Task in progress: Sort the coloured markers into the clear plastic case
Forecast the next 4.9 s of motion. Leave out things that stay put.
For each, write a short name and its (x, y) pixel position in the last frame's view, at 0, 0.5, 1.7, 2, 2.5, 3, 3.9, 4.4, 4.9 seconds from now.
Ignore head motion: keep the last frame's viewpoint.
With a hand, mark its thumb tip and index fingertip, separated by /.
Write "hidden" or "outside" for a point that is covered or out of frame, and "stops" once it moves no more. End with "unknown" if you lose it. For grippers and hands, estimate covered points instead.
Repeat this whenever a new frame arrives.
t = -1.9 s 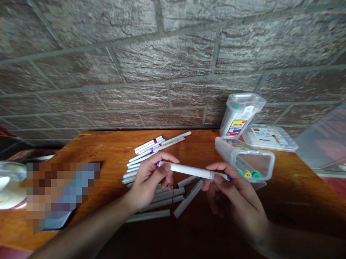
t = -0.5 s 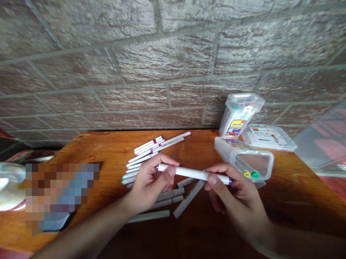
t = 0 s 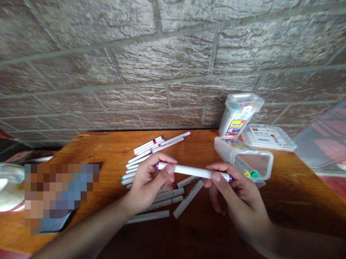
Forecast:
left hand: (175, 165)/(175, 165) (170, 163)/(176, 162) (161, 155)/(175, 157) (159, 155)/(174, 157) (162, 158)/(174, 157) (169, 160)/(174, 161) (180, 171)/(173, 169) (176, 170)/(174, 169) (175, 169)/(173, 168)
right hand: (211, 170)/(206, 170) (215, 169)/(209, 169) (225, 168)/(209, 165) (225, 167)/(210, 165) (224, 165)/(208, 165) (211, 170)/(204, 167) (208, 171)/(207, 171) stops

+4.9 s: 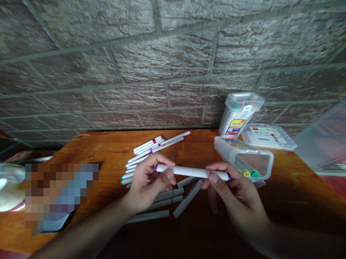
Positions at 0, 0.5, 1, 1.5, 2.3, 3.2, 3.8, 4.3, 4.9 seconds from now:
left hand: (175, 169)/(173, 168) (169, 165)/(173, 164) (165, 161)/(174, 162) (161, 158)/(174, 161) (159, 156)/(173, 161) (165, 158)/(175, 161) (175, 165)/(176, 164) (179, 168)/(178, 166) (176, 172)/(179, 167)
right hand: (209, 171)/(205, 170) (214, 168)/(206, 169) (216, 168)/(206, 168) (223, 167)/(210, 167) (226, 167)/(209, 168) (223, 164)/(204, 165) (210, 171)/(204, 169) stops

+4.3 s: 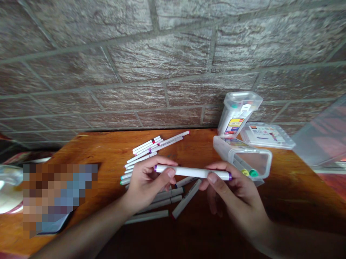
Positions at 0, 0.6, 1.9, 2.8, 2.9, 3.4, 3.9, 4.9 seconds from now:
left hand: (177, 168)/(177, 166) (175, 171)/(177, 166) (176, 169)/(177, 167) (172, 166)/(175, 164) (171, 165)/(174, 163) (176, 169)/(175, 168) (174, 168)/(175, 167) (176, 171)/(176, 169)

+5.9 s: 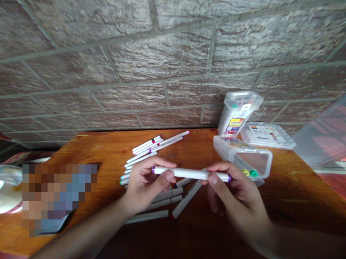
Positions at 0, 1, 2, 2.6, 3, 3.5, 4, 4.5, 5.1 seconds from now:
left hand: (175, 173)/(176, 169) (167, 166)/(175, 163) (159, 158)/(173, 158) (156, 157)/(172, 157) (159, 158)/(173, 158) (168, 160)/(175, 162) (178, 169)/(179, 171) stops
right hand: (208, 173)/(207, 173) (210, 170)/(206, 170) (222, 166)/(207, 166) (224, 165)/(207, 164) (222, 164)/(205, 164) (209, 171)/(202, 171) (208, 173)/(201, 174) (207, 174)/(202, 176) (204, 174)/(200, 178)

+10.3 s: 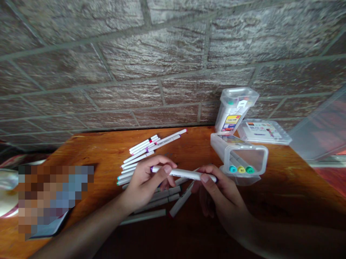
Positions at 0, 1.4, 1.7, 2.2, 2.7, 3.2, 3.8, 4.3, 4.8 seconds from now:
left hand: (173, 165)/(176, 170) (173, 165)/(176, 169) (172, 165)/(176, 169) (172, 168)/(175, 170) (168, 166)/(171, 168) (163, 162)/(170, 164) (157, 160)/(171, 162) (154, 156)/(169, 159) (154, 155)/(169, 160)
right hand: (200, 172)/(196, 179) (200, 172)/(195, 178) (201, 173)/(196, 178) (201, 172)/(196, 176) (207, 170)/(200, 170) (215, 168)/(202, 169) (219, 168)/(203, 169) stops

